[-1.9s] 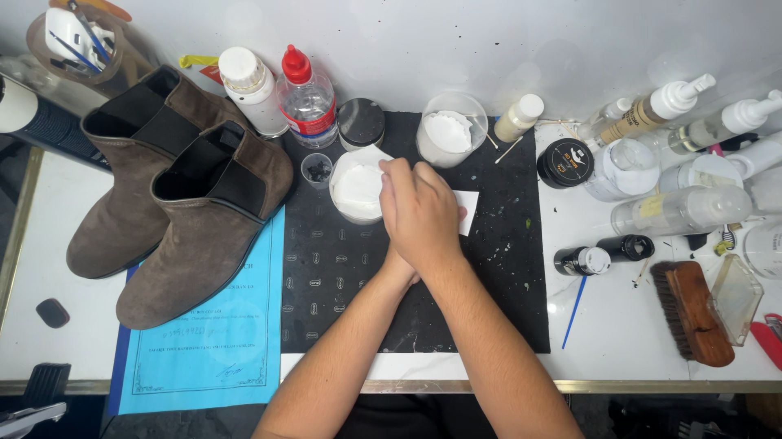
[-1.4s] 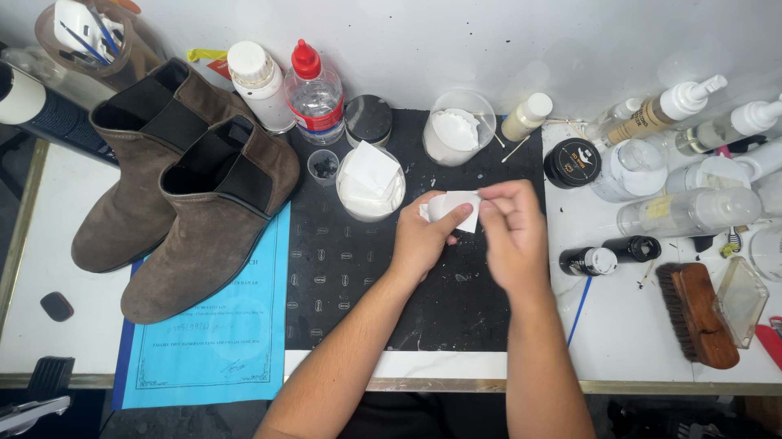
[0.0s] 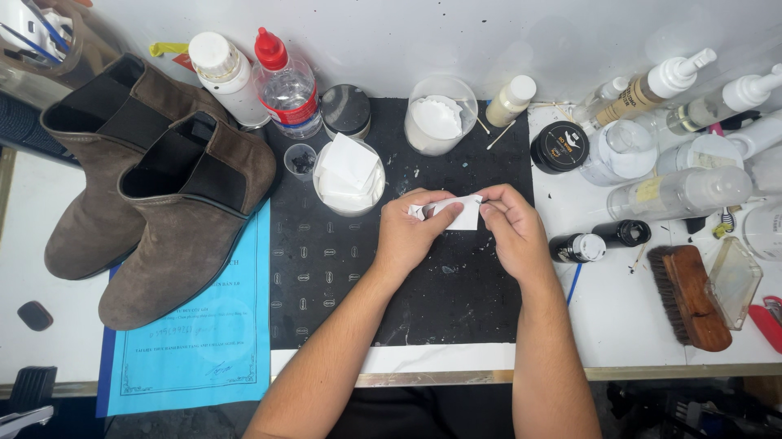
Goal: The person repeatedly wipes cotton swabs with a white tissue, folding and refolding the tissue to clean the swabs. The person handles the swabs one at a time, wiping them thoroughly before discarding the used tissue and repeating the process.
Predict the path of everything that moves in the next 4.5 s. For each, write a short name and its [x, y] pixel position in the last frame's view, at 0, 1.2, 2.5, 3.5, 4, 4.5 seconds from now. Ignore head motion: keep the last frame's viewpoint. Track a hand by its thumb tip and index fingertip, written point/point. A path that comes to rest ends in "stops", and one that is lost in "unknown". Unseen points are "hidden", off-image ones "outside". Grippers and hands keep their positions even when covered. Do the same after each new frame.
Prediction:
white tissue squares: [455, 212] [417, 198] [446, 206] [441, 218] [440, 192] [444, 200]
left hand: [459, 208]/[456, 200] [433, 194]/[448, 181] [453, 198]/[452, 192] [463, 214]/[463, 201] [437, 200]/[443, 194] [449, 213]/[448, 181]
right hand: [485, 208]/[474, 203] [476, 182]/[471, 174] [476, 218]/[471, 203] [472, 207]/[467, 201] [477, 195]/[475, 188] [382, 200]/[367, 175]

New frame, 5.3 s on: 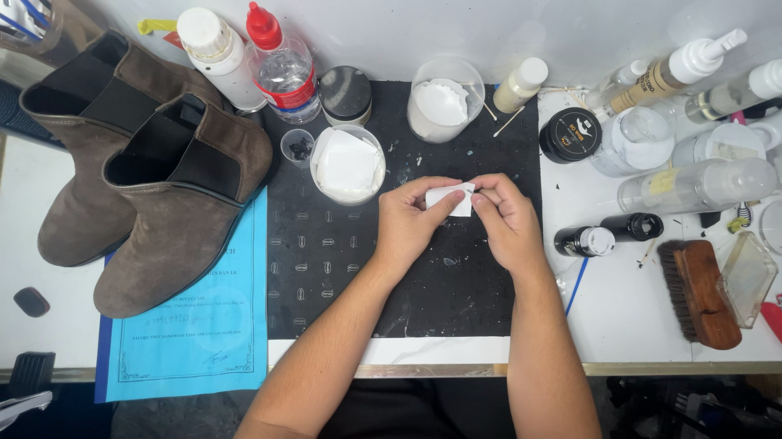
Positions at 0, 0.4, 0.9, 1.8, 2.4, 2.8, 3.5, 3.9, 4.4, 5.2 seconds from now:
white tissue squares: [450, 200] [452, 202] [453, 199] [320, 156] hidden hidden hidden hidden hidden hidden
clear plastic cup of tissues: [444, 100] [444, 100] [444, 100] [444, 100] [444, 100] [444, 100] [406, 104] [460, 88] [458, 88] [452, 91]
left hand: [459, 196]/[458, 183] [456, 196]/[460, 184] [458, 199]/[460, 181] [304, 149]/[296, 146] [326, 166]/[319, 162] [339, 166]/[337, 164] [445, 78]/[446, 74] [443, 74]/[440, 77] [442, 72]/[439, 79] [435, 79]/[434, 82]
right hand: [476, 197]/[469, 188] [470, 193]/[463, 189] [465, 189]/[458, 184] [395, 186]/[384, 176] [432, 189]/[419, 187] [433, 189]/[420, 188] [665, 269]/[652, 273] [568, 212]/[563, 220] [559, 208]/[551, 215] [534, 211]/[517, 225]

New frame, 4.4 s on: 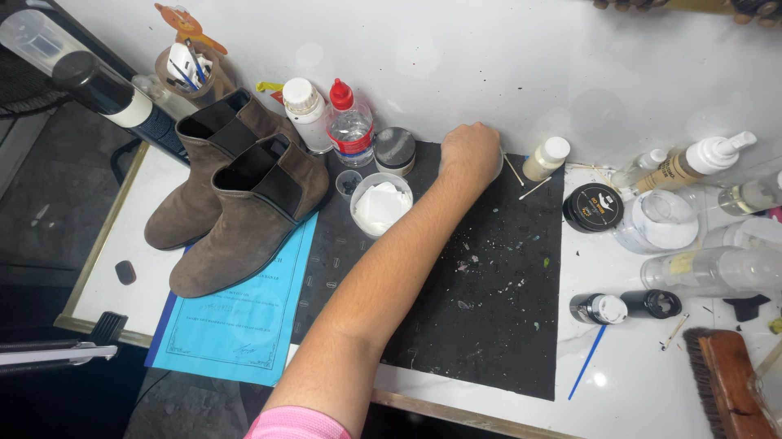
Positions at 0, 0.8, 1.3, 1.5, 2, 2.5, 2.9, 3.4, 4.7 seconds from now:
clear plastic cup of tissues: [495, 163] [490, 165] [481, 171] [476, 174] [471, 174] [463, 165] [464, 164] [464, 160] [446, 158]
left hand: [482, 149]/[480, 154] [476, 153]/[475, 156] [472, 155]/[473, 154] [471, 157]/[471, 157] [463, 159]/[467, 153] [470, 170]/[470, 139] [473, 156]/[472, 146] [472, 141]/[474, 135] [491, 218]/[487, 210]
right hand: [558, 265]/[551, 271] [540, 268]/[524, 278] [479, 246]/[473, 240] [491, 242]/[480, 236] [507, 235]/[492, 231] [508, 230]/[492, 229] [507, 228]/[491, 228] [517, 224]/[501, 230] [504, 236]/[524, 245]

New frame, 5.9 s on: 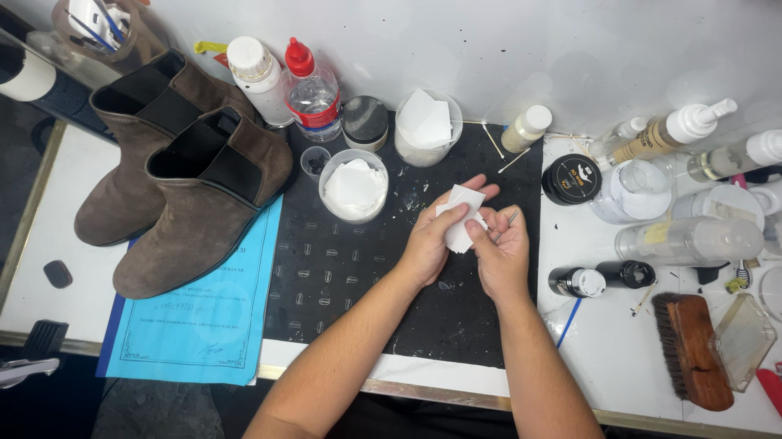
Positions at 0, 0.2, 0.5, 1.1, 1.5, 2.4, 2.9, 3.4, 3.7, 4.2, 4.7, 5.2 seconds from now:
stack of white tissue squares: [462, 217] [462, 213] [451, 216] [457, 218] [457, 212] [463, 223] [463, 221] [466, 212] [439, 215] [454, 223] [453, 222] [460, 213]
small metal tweezers: hidden hidden [492, 218] [504, 223] [495, 216] [501, 214] [507, 208] [501, 214] [498, 218] [492, 224] [497, 235] [495, 219]
left hand: [462, 205]/[480, 181] [457, 197]/[476, 185] [466, 207]/[467, 191] [473, 217]/[469, 203] [470, 205]/[465, 203] [475, 221]/[472, 213] [472, 214]/[471, 208] [458, 221]/[460, 209] [456, 208]/[453, 202] [479, 221]/[465, 207] [468, 215]/[453, 215] [458, 202]/[454, 199]
right hand: [473, 222]/[498, 225] [471, 224]/[500, 228] [478, 221]/[508, 230] [484, 225]/[512, 231] [494, 222]/[492, 219] [494, 215]/[490, 207] [506, 211]/[502, 202] [374, 212]/[367, 192] [447, 203]/[445, 192] [494, 227]/[481, 216] [479, 237]/[480, 230] [502, 219]/[490, 206]

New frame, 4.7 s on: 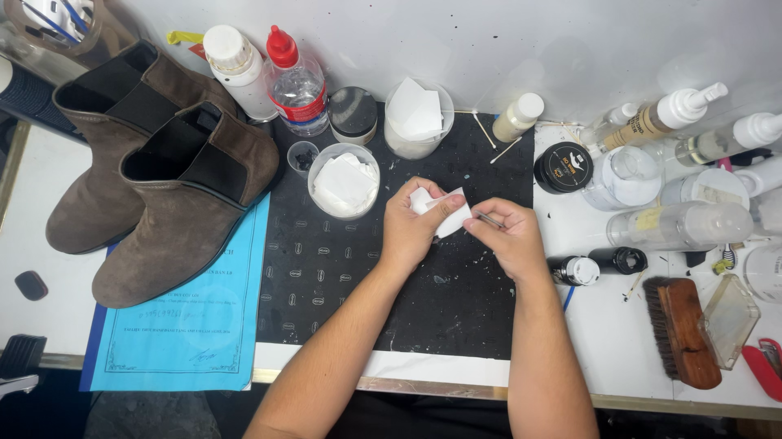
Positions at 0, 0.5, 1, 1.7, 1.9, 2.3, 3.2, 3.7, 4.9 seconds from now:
stack of white tissue squares: [442, 210] [449, 201] [452, 203] [468, 213] [434, 204] [448, 193] [448, 201] [453, 204] [416, 200]
small metal tweezers: [487, 221] [484, 204] [488, 200] hidden hidden hidden [488, 194] [485, 199] hidden
left hand: [458, 202]/[442, 203] [447, 189]/[443, 186] [454, 195]/[451, 190] [474, 221]/[476, 210] [457, 199]/[452, 180] [445, 203]/[448, 185] [460, 203]/[454, 194] [459, 204]/[460, 193] [434, 194]/[432, 170]
right hand: [469, 223]/[470, 216] [492, 204]/[480, 192] [485, 200]/[477, 196] [480, 195]/[472, 190] [491, 189]/[485, 183] [361, 206]/[349, 179] [484, 198]/[475, 190] [476, 196]/[470, 188] [405, 208]/[401, 178]

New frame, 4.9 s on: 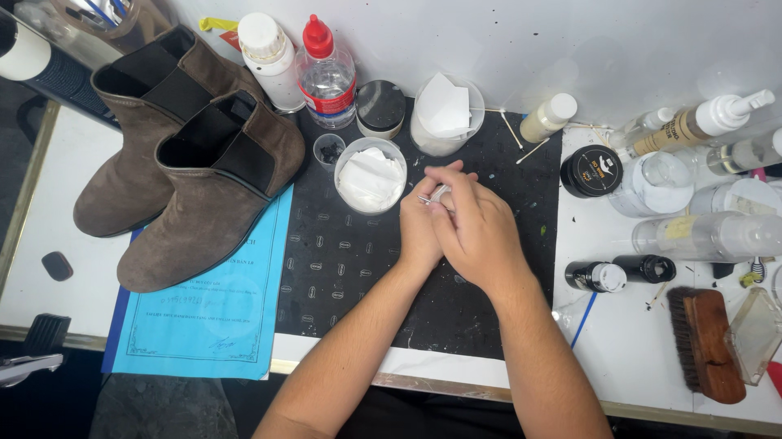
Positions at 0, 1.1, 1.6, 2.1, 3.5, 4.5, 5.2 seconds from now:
stack of white tissue squares: [440, 196] [472, 210] [476, 210] [470, 213] [476, 205] [472, 197] [489, 203]
left hand: [459, 191]/[457, 166] [482, 193]/[477, 183] [488, 205]/[491, 193] [484, 198]/[481, 181] [489, 200]/[490, 190] [479, 193]/[469, 193] [490, 212]/[498, 198]
right hand: [434, 205]/[432, 173] [508, 203]/[503, 193] [505, 202]/[502, 194] [515, 187]/[511, 179] [504, 200]/[503, 195] [509, 202]/[501, 192] [503, 195]/[499, 189]

